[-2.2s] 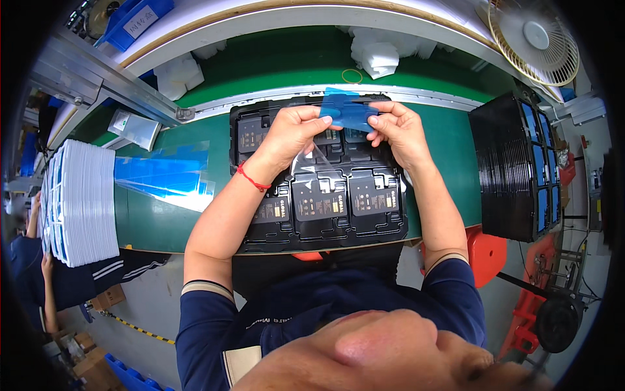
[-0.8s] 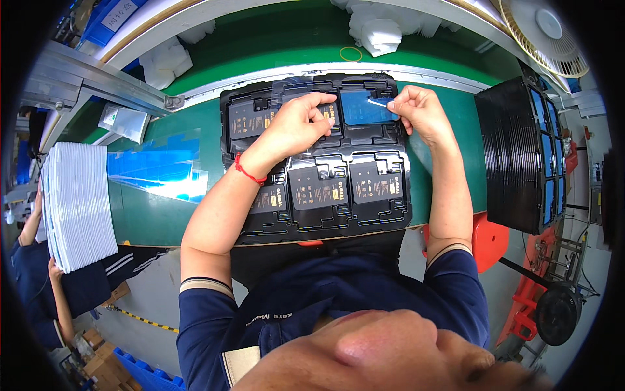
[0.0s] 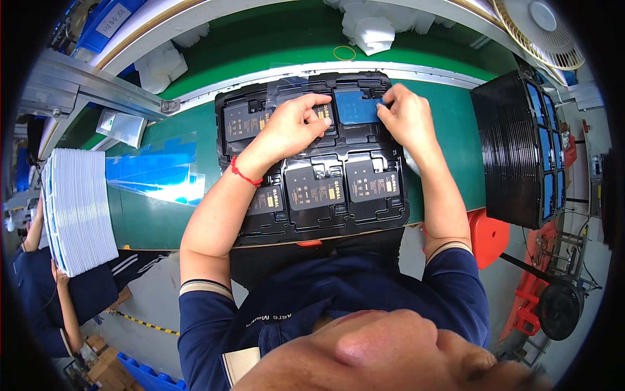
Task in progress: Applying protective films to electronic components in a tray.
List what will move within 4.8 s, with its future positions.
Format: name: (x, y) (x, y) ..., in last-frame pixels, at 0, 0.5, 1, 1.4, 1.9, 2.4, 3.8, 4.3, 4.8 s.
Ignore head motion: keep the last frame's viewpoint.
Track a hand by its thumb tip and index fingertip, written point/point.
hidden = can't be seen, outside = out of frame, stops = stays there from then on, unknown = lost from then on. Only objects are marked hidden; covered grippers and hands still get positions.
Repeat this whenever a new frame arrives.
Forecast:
blue protective film: (357, 108) (371, 111) stops
clear backing strip: (287, 90) (304, 157) (476, 239) hidden hidden hidden hidden hidden hidden
backing strip with blue films: (153, 173) (153, 173) (153, 173) (153, 173) (153, 173) (150, 170) (243, 98) (247, 90) (249, 105)
left hand: (328, 123)/(328, 101) (365, 218)/(383, 211) (304, 125)/(307, 100) (175, 147)/(159, 133) (183, 167)/(156, 161) (176, 154)/(165, 152) (280, 120)/(276, 112) (258, 109)/(243, 88) (273, 120)/(282, 102)
right hand: (383, 104)/(390, 102) (338, 208)/(315, 170) (484, 236)/(480, 234) (439, 200)/(435, 196) (397, 169)/(394, 162) (411, 219)/(411, 202) (301, 118)/(301, 109) (326, 84)/(329, 80) (300, 141)/(297, 137)

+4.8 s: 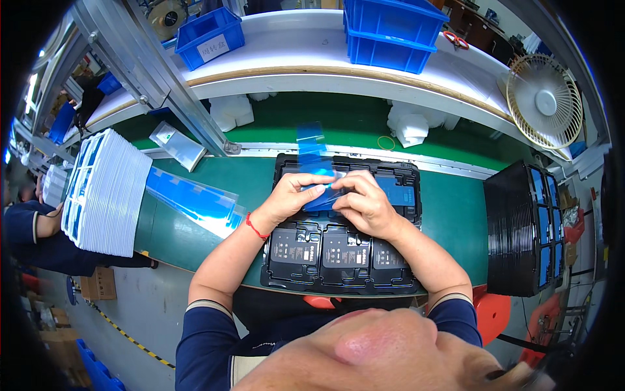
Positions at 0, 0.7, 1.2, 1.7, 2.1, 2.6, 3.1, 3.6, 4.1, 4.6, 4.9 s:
backing strip with blue films: (315, 171) (311, 176) (303, 177) (299, 180) (299, 182) (300, 181) (299, 182) (301, 180) (302, 180) (299, 181) (314, 188)
blue protective film: hidden (344, 187) (340, 178) (364, 175) (356, 185) stops
left hand: (323, 188)/(332, 175) (325, 189)/(326, 174) (317, 182)/(313, 184) (302, 179)/(307, 159) (304, 180)/(309, 162) (305, 179)/(310, 161) (306, 179)/(311, 161) (305, 179)/(310, 162) (305, 179)/(309, 162) (306, 178)/(311, 161) (326, 188)/(330, 159)
right hand: (342, 209)/(341, 205) (351, 191)/(353, 151) (355, 180)/(358, 176) (381, 176)/(386, 179) (372, 186)/(378, 190) (370, 191)/(377, 193) (369, 190)/(376, 191) (369, 191)/(374, 195) (365, 194)/(371, 195) (367, 189)/(378, 168) (337, 186)/(340, 154)

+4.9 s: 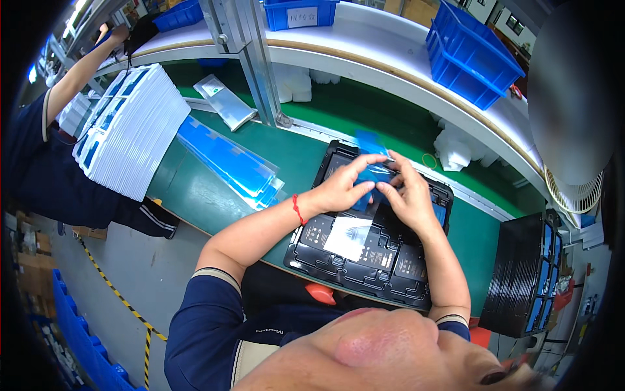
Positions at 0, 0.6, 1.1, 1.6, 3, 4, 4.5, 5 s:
backing strip with blue films: (367, 181) (371, 189) (378, 180) (362, 197) (320, 125) (335, 129) (327, 130) (322, 124)
blue protective film: hidden hidden (456, 152) (381, 176) (368, 166) (354, 175) stops
left hand: (372, 184)/(383, 159) (376, 186)/(375, 190) (371, 172)/(366, 182) (375, 193)/(369, 190) (321, 150)/(322, 144) (330, 158)/(327, 150) (339, 172)/(325, 151) (332, 158)/(323, 143)
right hand: (382, 186)/(394, 157) (391, 188)/(393, 177) (464, 158)/(471, 148) (389, 193)/(398, 158) (387, 167)/(393, 172) (369, 175)/(375, 180) (368, 180)/(371, 184) (371, 181)/(385, 158)

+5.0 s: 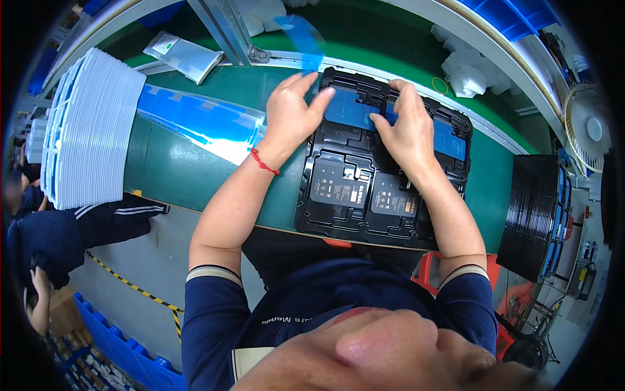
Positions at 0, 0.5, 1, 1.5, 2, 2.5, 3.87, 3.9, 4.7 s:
backing strip with blue films: (310, 54) (361, 106) (356, 124) (347, 99) (348, 104) (345, 108) (343, 115) (343, 115) (343, 108)
blue protective film: hidden hidden hidden (410, 107) (373, 126) (450, 179) (429, 202) stops
left hand: (329, 93)/(315, 75) (358, 126)/(354, 76) (356, 120)/(352, 126) (359, 116)/(355, 104) (357, 118)/(354, 114) (347, 115)/(353, 89) (347, 114)/(350, 90) stops
right hand: (381, 115)/(394, 87) (374, 126)/(380, 95) (387, 117)/(386, 110) (415, 109)/(432, 72) (397, 122)/(402, 121) (469, 183)/(472, 188) (449, 207)/(452, 214) (449, 207)/(452, 214) (443, 172)/(455, 164)

